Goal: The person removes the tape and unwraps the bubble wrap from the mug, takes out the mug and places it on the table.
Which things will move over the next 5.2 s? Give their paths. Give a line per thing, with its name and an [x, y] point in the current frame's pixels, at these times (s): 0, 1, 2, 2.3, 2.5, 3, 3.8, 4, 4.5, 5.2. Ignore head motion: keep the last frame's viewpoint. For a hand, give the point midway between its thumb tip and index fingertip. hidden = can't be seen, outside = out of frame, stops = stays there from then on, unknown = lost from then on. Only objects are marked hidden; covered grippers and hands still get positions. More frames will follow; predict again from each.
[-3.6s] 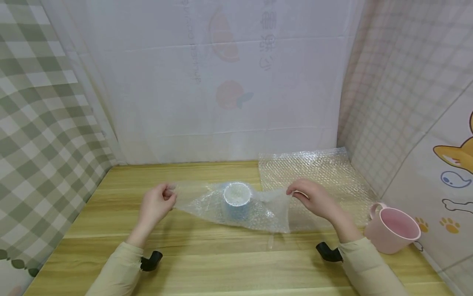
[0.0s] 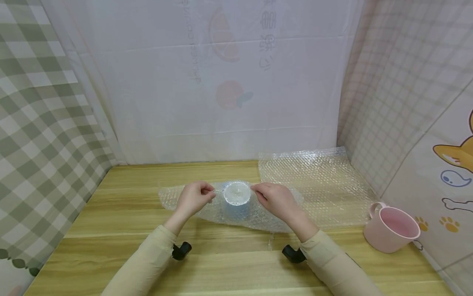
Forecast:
left hand: [219, 194] [218, 196] [215, 198] [216, 198] [216, 198] [216, 199] [216, 199] [216, 199] [216, 199] [212, 213]
right hand: [258, 191] [261, 185] [263, 181] [266, 177] [268, 174] [274, 174] [276, 171] [276, 172] [275, 176] [276, 178]

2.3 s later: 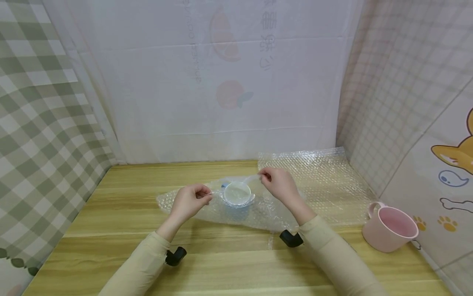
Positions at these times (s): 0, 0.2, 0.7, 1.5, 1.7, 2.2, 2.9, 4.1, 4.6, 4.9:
left hand: [216, 198] [216, 198] [216, 198] [216, 199] [216, 199] [216, 199] [212, 212] [205, 242] stops
right hand: [265, 176] [268, 174] [273, 173] [275, 171] [276, 172] [274, 176] [276, 177] [254, 192] [245, 197] [242, 198]

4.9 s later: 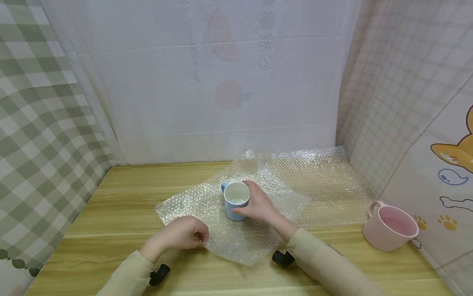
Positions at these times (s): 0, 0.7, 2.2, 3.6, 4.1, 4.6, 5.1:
blue mug: [236, 201] [237, 202] [349, 218] [356, 234] stops
clear bubble wrap sheet: [236, 208] [236, 208] [241, 201] stops
left hand: [205, 246] [204, 244] [199, 220] [197, 216] stops
right hand: [242, 198] [242, 197] [356, 215] [366, 232] [347, 209] [308, 195] [303, 195]

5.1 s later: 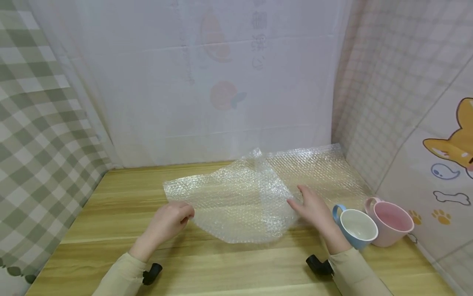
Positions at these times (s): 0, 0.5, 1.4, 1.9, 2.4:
clear bubble wrap sheet: [239, 201] [240, 201] [246, 190] [275, 166] [293, 159]
left hand: [191, 218] [190, 217] [192, 204] [211, 185] [234, 173]
right hand: [300, 194] [297, 199] [311, 190] [346, 172] [365, 168]

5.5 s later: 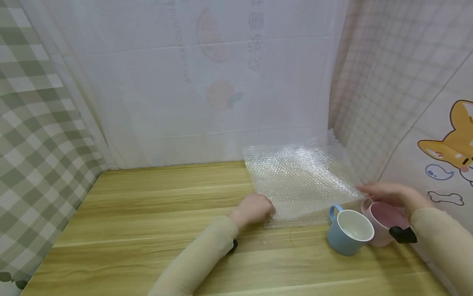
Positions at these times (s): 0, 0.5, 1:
left hand: [272, 218] [286, 225] unknown

